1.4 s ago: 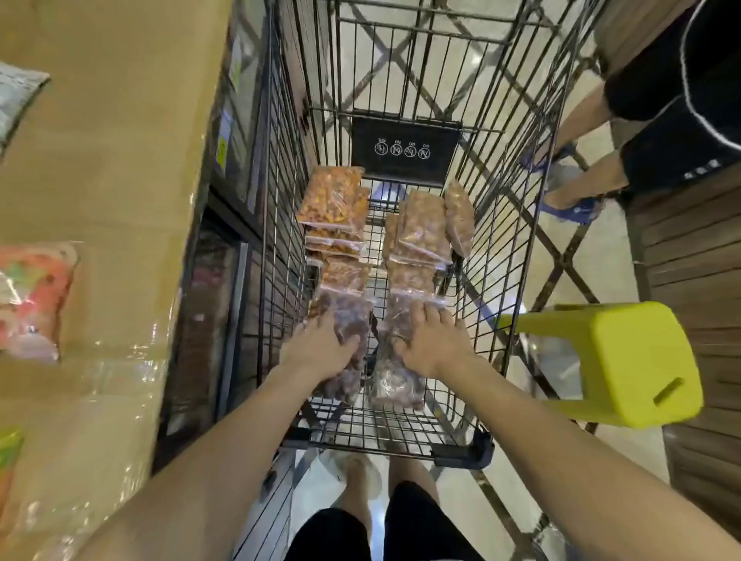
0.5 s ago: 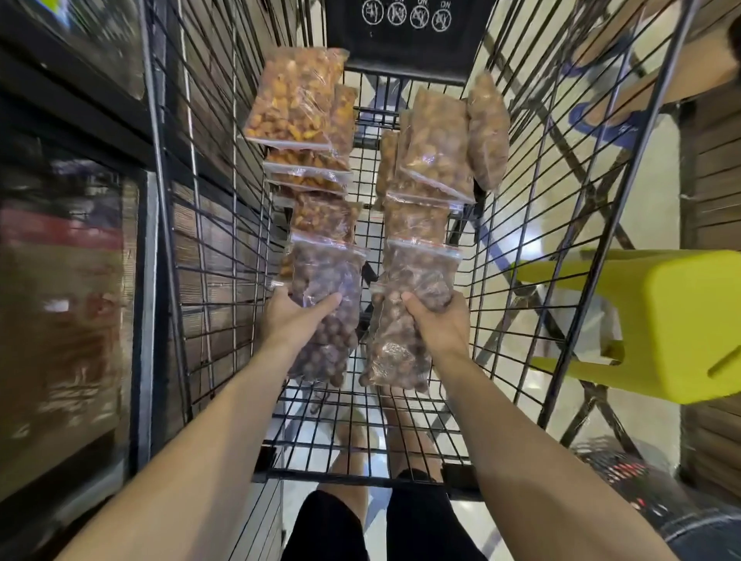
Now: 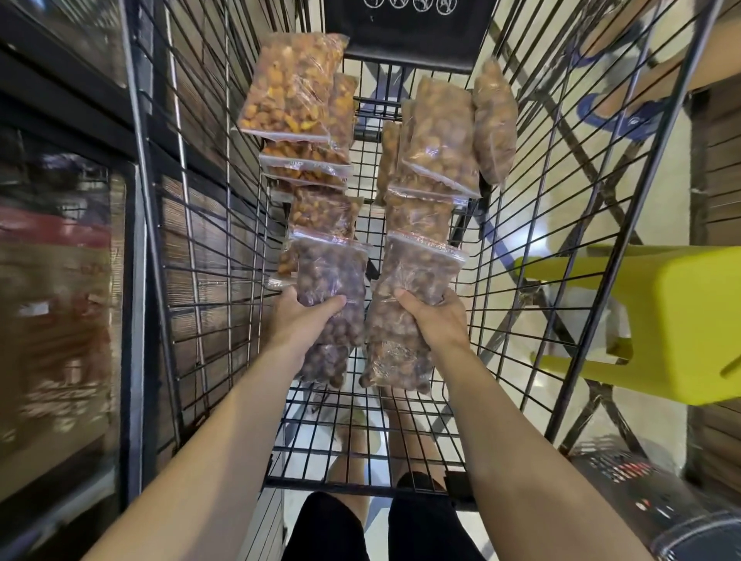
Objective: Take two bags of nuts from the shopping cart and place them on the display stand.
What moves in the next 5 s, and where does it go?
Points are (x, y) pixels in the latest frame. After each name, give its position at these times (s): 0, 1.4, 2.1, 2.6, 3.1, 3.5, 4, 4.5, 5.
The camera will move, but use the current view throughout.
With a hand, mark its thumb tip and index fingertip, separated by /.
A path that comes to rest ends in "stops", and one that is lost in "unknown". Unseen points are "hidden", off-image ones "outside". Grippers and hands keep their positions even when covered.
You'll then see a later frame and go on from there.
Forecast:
bag of round brown nuts: (330, 301) (78, 171) hidden hidden hidden hidden hidden hidden hidden
bag of round brown nuts: (410, 307) (494, 164) hidden hidden hidden hidden hidden hidden hidden
left hand: (346, 299)/(321, 297) (145, 254)/(97, 173) unknown
right hand: (395, 289)/(420, 286) (449, 254)/(493, 155) unknown

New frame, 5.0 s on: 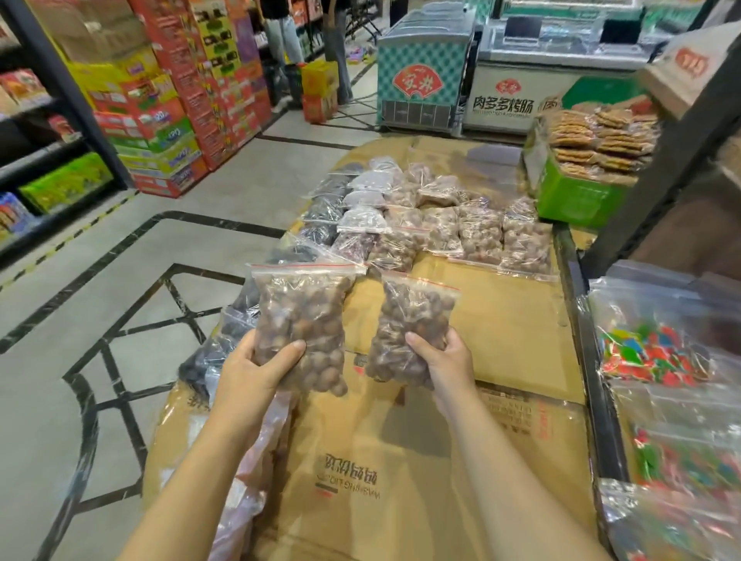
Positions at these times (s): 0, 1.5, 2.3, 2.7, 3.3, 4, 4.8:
bag of round brown nuts: (302, 327) (315, 318) (363, 348) (360, 359) (363, 343) (363, 343) hidden
bag of round brown nuts: (409, 329) (379, 294) (379, 294) (379, 294) (379, 294) (379, 294) hidden
left hand: (303, 341)/(292, 324) (313, 329)/(306, 316) (360, 363)/(352, 355) (362, 365)/(346, 364) (429, 400)/(406, 360) outside unknown
right hand: (402, 336)/(418, 325) (405, 309)/(420, 308) (460, 356)/(471, 351) (444, 362)/(461, 351) (490, 426)/(512, 397) outside unknown

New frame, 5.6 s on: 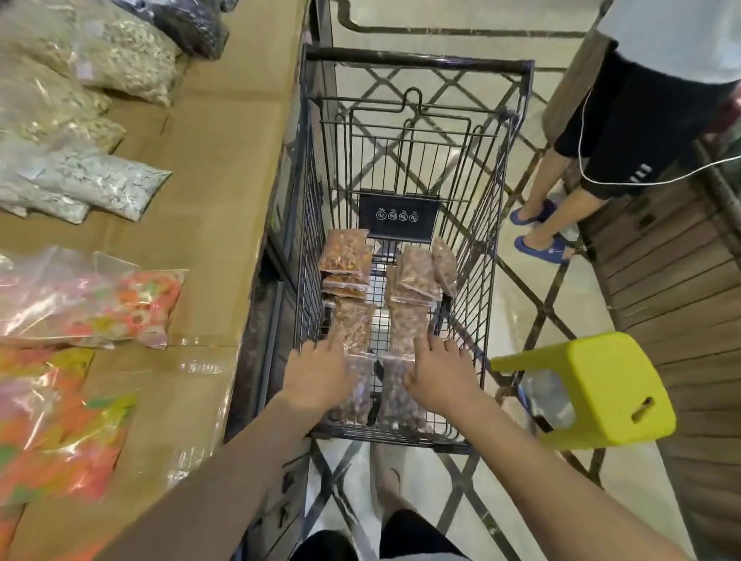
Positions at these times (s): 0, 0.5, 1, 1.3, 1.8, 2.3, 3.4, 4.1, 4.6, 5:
bag of round brown nuts: (355, 390) (355, 390) (349, 379) (349, 382) (350, 384) (354, 385) (353, 374) (322, 327) (140, 454) hidden
bag of round brown nuts: (399, 394) (399, 394) (402, 383) (404, 388) (404, 390) (403, 391) (400, 376) (392, 315) (290, 362) outside
left hand: (354, 361)/(336, 341) (361, 367)/(344, 358) (352, 372)/(335, 379) (357, 376)/(341, 380) (359, 383)/(338, 383) (370, 381)/(346, 388) (361, 368)/(348, 366) (327, 328)/(311, 321) (160, 440)/(121, 430) outside
right hand: (404, 368)/(421, 337) (399, 374)/(416, 352) (399, 371)/(425, 380) (400, 372)/(424, 385) (402, 381)/(417, 389) (396, 382)/(407, 389) (395, 376)/(403, 374) (380, 314)/(389, 305) (272, 378)/(287, 331) outside

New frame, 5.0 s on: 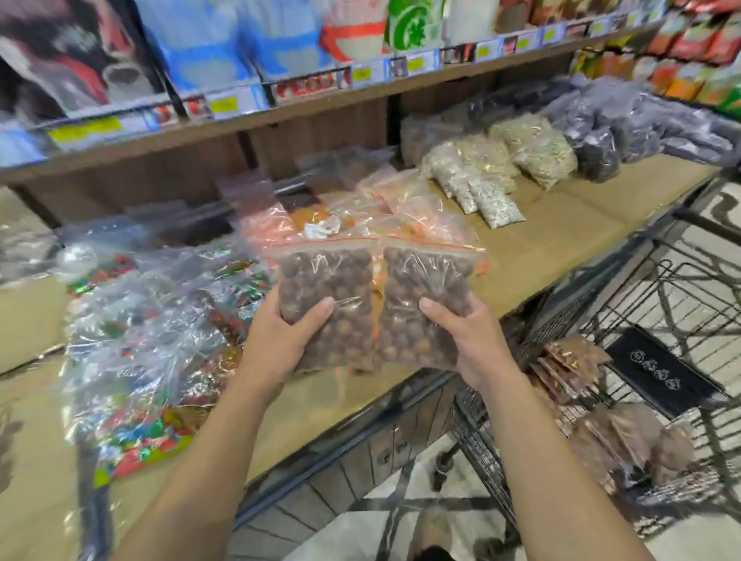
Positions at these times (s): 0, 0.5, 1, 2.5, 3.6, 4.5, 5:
bag of round brown nuts: (328, 304) (68, 383) outside outside outside outside outside
bag of round brown nuts: (423, 305) (228, 317) (56, 419) outside outside outside outside
left hand: (333, 303)/(317, 286) (93, 371)/(82, 362) outside outside outside outside outside
right hand: (417, 305)/(425, 287) (215, 324)/(225, 303) (11, 437)/(51, 395) outside outside outside outside

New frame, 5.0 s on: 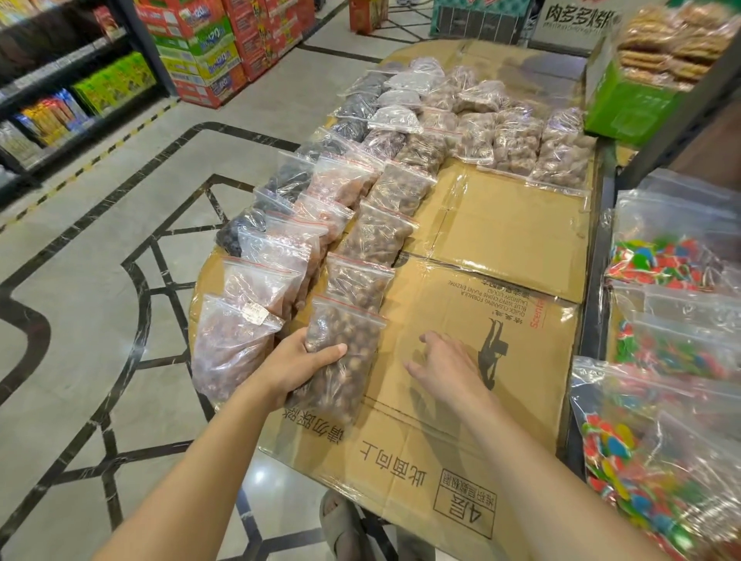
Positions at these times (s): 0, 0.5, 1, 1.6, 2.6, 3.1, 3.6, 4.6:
bag of round brown nuts: (338, 359) (333, 373) (329, 395) (320, 425) hidden hidden hidden hidden
left hand: (346, 349)/(340, 342) (340, 367)/(320, 356) (320, 381)/(285, 367) (468, 462)/(444, 402) outside outside outside outside
right hand: (406, 360)/(423, 337) (410, 383)/(425, 356) (421, 416)/(439, 377) (533, 507)/(560, 463) outside unknown

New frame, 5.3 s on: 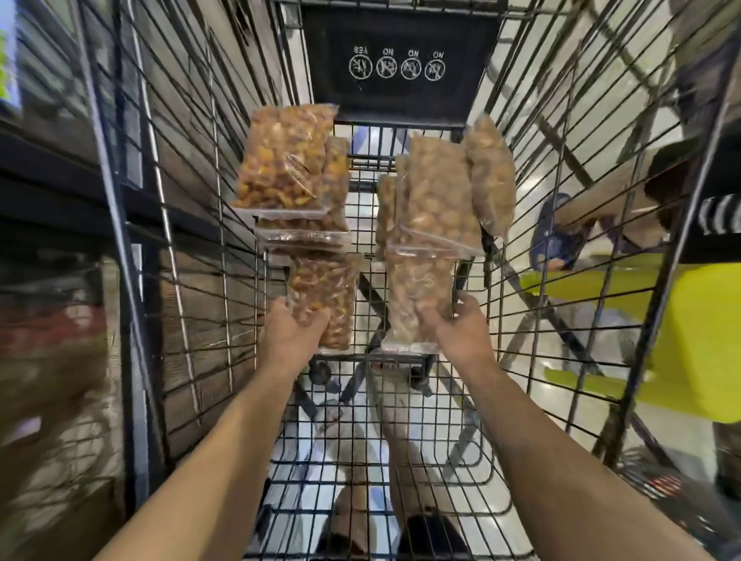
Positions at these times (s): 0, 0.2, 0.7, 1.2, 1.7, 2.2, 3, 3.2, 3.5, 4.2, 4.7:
bag of reddish-brown nuts: (322, 301) (325, 302) (336, 301) (338, 306) (334, 311) (267, 356) hidden hidden hidden hidden hidden
bag of tan nuts: (418, 301) (417, 301) (414, 299) (408, 303) (405, 309) (408, 352) hidden hidden hidden hidden hidden
left hand: (327, 310)/(303, 306) (332, 312)/(301, 312) (357, 301)/(326, 306) (355, 301)/(342, 306) (346, 301)/(320, 295) (271, 371)/(240, 362) unknown
right hand: (420, 308)/(446, 295) (416, 305)/(440, 300) (399, 303)/(426, 299) (393, 307)/(413, 299) (392, 311)/(418, 309) (372, 381)/(407, 287) unknown

